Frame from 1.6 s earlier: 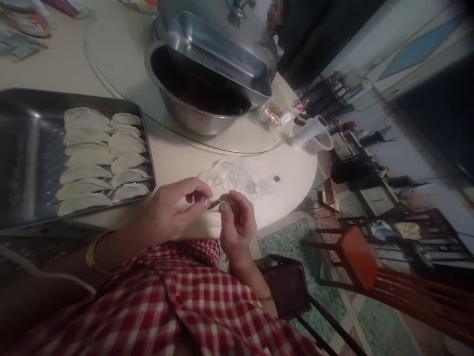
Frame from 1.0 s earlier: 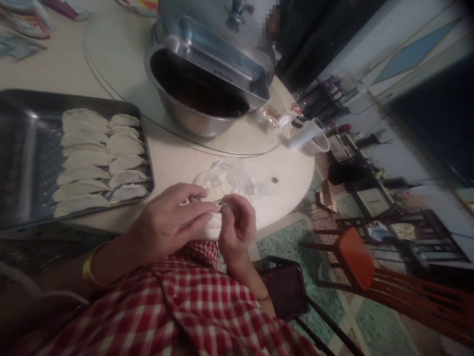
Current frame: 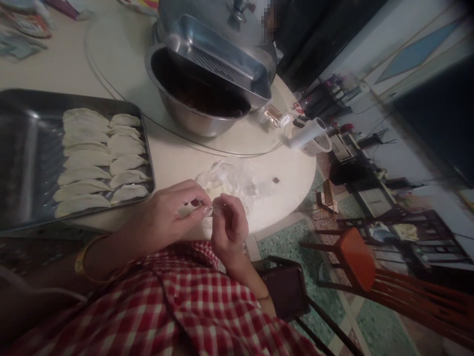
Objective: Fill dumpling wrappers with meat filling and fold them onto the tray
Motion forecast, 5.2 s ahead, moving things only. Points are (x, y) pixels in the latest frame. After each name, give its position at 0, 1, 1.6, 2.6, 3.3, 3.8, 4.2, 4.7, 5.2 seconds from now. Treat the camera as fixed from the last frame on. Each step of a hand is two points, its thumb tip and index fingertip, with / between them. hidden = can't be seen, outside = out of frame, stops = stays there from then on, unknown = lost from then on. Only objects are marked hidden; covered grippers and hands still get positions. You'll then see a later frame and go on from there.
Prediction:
left hand: (204, 208)/(206, 209) (204, 205)/(204, 207) (205, 205)/(204, 207) (192, 209)/(203, 209) (198, 213)/(206, 209) (200, 206)/(206, 205) (204, 205)/(204, 208) (203, 207)/(207, 206) (201, 207)/(203, 208)

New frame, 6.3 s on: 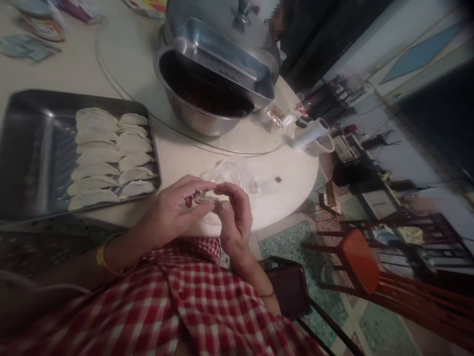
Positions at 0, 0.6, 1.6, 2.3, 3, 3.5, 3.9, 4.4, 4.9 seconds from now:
folded dumpling: (201, 200) (222, 196) (224, 198) (225, 195) (224, 197) (226, 198) (225, 203) (228, 199) (228, 198)
left hand: (210, 205)/(216, 189) (226, 191)/(221, 188) (231, 204)/(228, 202) (230, 196)/(227, 183) (225, 194)/(223, 192) (229, 201)/(229, 196) (231, 208)/(229, 206) (233, 203)/(228, 200) (232, 198)/(230, 196)
right hand: (225, 205)/(224, 187) (238, 205)/(250, 187) (238, 199)/(242, 182) (240, 210)/(240, 181) (239, 203)/(240, 196) (239, 204)/(237, 203) (238, 201)/(236, 203) (243, 206)/(236, 202) (240, 209)/(247, 197)

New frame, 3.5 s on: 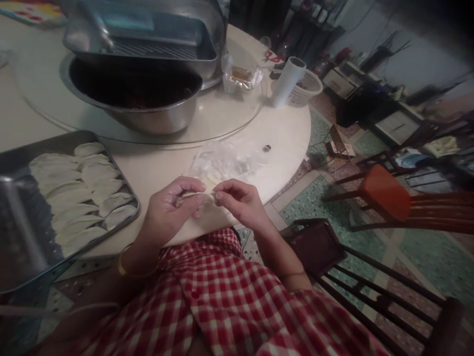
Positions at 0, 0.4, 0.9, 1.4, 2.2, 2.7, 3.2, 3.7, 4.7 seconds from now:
folded dumpling: (199, 195) (202, 199) (200, 196) (199, 194) (210, 197) (203, 202) (201, 212) (199, 213) (200, 205)
left hand: (204, 196)/(203, 191) (210, 203)/(208, 200) (209, 196)/(204, 196) (206, 192)/(205, 191) (212, 191)/(210, 192) (205, 185)/(208, 179) (202, 184)/(216, 176) (200, 181)/(213, 170) (216, 213)/(226, 199)
right hand: (213, 196)/(214, 195) (215, 193)/(214, 195) (219, 196)/(210, 195) (216, 201)/(217, 186) (213, 202)/(218, 180) (217, 204)/(221, 181) (214, 209)/(209, 190) (208, 210)/(207, 189) (210, 203)/(208, 184)

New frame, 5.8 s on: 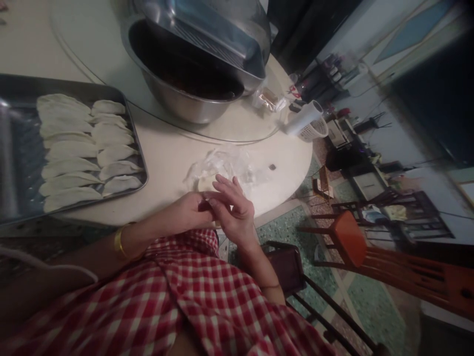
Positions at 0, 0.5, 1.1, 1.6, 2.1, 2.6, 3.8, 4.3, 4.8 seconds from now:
folded dumpling: (208, 202) (207, 205) (201, 192) (180, 194) (186, 195) (177, 192) (9, 99) (9, 112) (7, 117)
left hand: (223, 218)/(229, 214) (220, 217)/(226, 207) (202, 186)/(209, 180) (189, 189)/(199, 186) (184, 187)/(196, 179) (178, 194)/(185, 180) (3, 98)/(6, 85) (4, 104)/outside (7, 107)/outside
right hand: (213, 201)/(208, 183) (209, 204)/(209, 177) (205, 202)/(218, 178) (191, 196)/(194, 173) (186, 199)/(195, 169) (194, 203)/(200, 172) (213, 190)/(212, 175) (214, 193)/(214, 176) (211, 194)/(211, 177)

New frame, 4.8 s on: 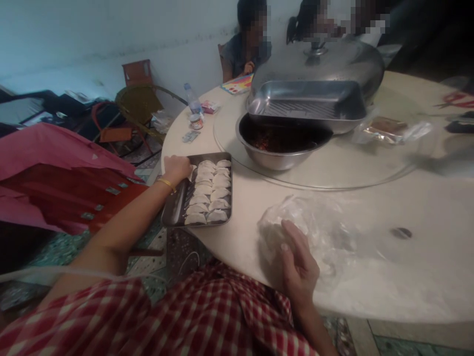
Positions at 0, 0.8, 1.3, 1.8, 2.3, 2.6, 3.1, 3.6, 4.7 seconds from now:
left hand: (192, 167)/(188, 160) (199, 165)/(198, 166) (205, 173)/(205, 173) (188, 168)/(182, 168) (188, 169)/(180, 169) (188, 174)/(185, 167) (189, 176)/(186, 170) (192, 174)/(183, 178) unknown
right hand: (283, 245)/(284, 227) (283, 245)/(285, 226) (283, 244)/(285, 226) (284, 245)/(287, 228) (284, 245)/(287, 228) (285, 245)/(287, 227) (285, 245)/(287, 228) (285, 244)/(287, 227) (328, 259)/(327, 240)

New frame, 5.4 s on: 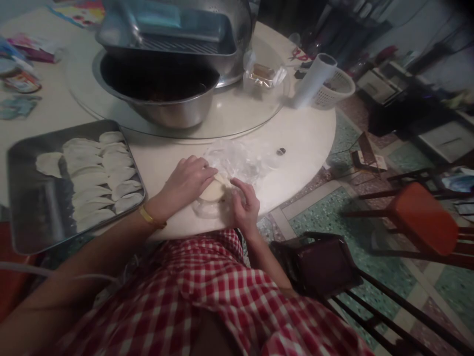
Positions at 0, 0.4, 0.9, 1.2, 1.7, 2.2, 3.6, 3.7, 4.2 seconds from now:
round dumpling wrapper: (213, 189) (217, 185) (209, 181) (205, 185) (201, 179) (201, 171) (193, 175) stops
left hand: (212, 178)/(215, 175) (211, 185)/(210, 184) (204, 187)/(207, 180) (190, 189)/(195, 187) (183, 168)/(198, 172) (165, 149)/(199, 158) (164, 153)/(184, 150) (164, 153)/(185, 150) (157, 149)/(186, 152)
right hand: (235, 192)/(230, 181) (226, 187)/(222, 173) (215, 185)/(210, 164) (209, 192)/(205, 169) (183, 173)/(179, 153) (174, 155)/(166, 135) (185, 81)/(192, 97) (181, 74)/(190, 93) (191, 85)/(199, 100)

